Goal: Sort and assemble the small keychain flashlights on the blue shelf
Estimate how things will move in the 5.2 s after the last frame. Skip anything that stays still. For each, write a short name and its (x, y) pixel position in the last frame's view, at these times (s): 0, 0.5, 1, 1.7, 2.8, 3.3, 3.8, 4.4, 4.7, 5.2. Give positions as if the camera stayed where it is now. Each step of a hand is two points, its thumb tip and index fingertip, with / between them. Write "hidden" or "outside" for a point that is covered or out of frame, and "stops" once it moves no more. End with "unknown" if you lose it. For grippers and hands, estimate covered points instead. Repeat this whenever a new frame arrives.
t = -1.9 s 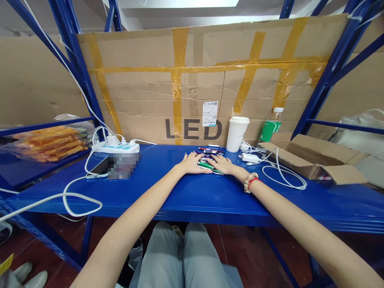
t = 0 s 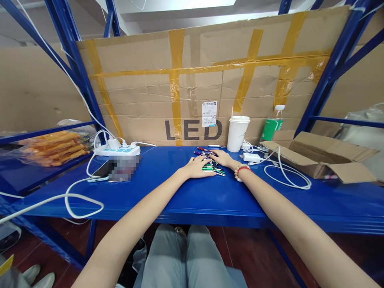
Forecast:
silver keychain flashlight with clip: (217, 172) (217, 172) (218, 172) (216, 172) (217, 172) (205, 172) stops
left hand: (217, 173)/(212, 160) (217, 174)/(213, 161) (217, 174)/(213, 160) (217, 174)/(213, 161) (216, 171)/(212, 160) (194, 147)/(196, 148) (186, 148)/(187, 151) (188, 158)/(190, 159) (192, 162)/(194, 160) (193, 154)/(194, 154)
right hand: (209, 155)/(209, 151) (207, 155)/(204, 152) (207, 152)/(205, 155) (209, 152)/(207, 153) (208, 152)/(207, 148) (207, 154)/(204, 156) (216, 153)/(212, 151) (200, 149)/(200, 149) (201, 149)/(201, 153) (218, 148)/(215, 143)

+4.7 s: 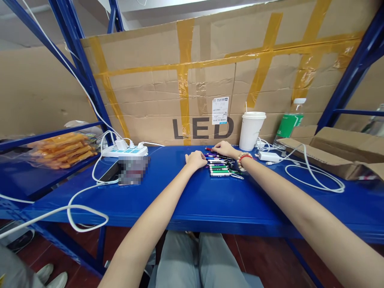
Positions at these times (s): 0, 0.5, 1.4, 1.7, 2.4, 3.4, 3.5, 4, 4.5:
pile of colorful keychain flashlights: (220, 165) (221, 164) (224, 165) (221, 167) (203, 167) (189, 167) (186, 167) (177, 159) (178, 161)
silver keychain flashlight with clip: (221, 174) (221, 174) (221, 174) (221, 174) (214, 182) hidden hidden hidden hidden
left hand: (204, 162)/(205, 160) (205, 153)/(205, 154) (229, 166)/(223, 153) (223, 160)/(213, 150) (201, 151)/(195, 153) (190, 150)/(187, 152) (187, 147)/(186, 152) (174, 142)/(172, 145) (179, 149)/(170, 150)
right hand: (211, 148)/(212, 152) (229, 146)/(225, 141) (217, 149)/(212, 150) (221, 155)/(220, 150) (196, 163)/(197, 155) (188, 185)/(186, 163) (178, 181)/(178, 160) (167, 172)/(165, 157) (182, 155)/(183, 150)

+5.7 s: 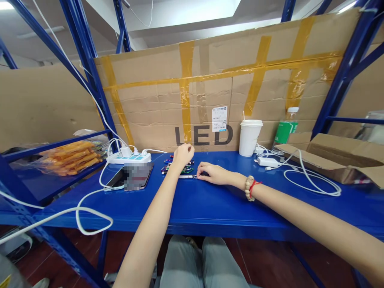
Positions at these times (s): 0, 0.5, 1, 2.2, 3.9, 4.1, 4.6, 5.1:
silver keychain flashlight with clip: (187, 177) (210, 170) (212, 164) (214, 164) (221, 156) stops
left hand: (193, 147)/(194, 153) (211, 174)/(210, 174) (213, 159)/(212, 160) (203, 153)/(212, 157) unknown
right hand: (198, 177)/(197, 178) (214, 168)/(210, 165) (213, 161)/(212, 167) (211, 165)/(214, 170) (227, 161)/(221, 159) (223, 160)/(218, 158) (211, 171)/(208, 171) (211, 171)/(210, 170)

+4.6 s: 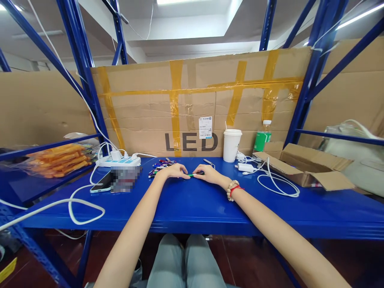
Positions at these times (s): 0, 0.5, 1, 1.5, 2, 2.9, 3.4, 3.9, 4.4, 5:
green keychain flashlight: (191, 175) (190, 175) (191, 174) (191, 174) (197, 172) (201, 174) (197, 173) (185, 167) (185, 170) (185, 171)
left hand: (191, 178)/(188, 175) (192, 176)/(188, 175) (193, 176)/(188, 174) (193, 176)/(188, 175) (196, 167)/(192, 174) (196, 166)/(196, 171) (192, 165)/(195, 172) (179, 159)/(185, 163) (179, 156)/(190, 163) (179, 158)/(188, 164)
right hand: (194, 175)/(192, 175) (194, 175)/(194, 174) (194, 176)/(194, 175) (195, 177)/(194, 174) (194, 174)/(191, 173) (195, 175)/(195, 176) (192, 173)/(192, 175) (180, 168)/(181, 171) (180, 171)/(181, 174) (179, 171)/(182, 175)

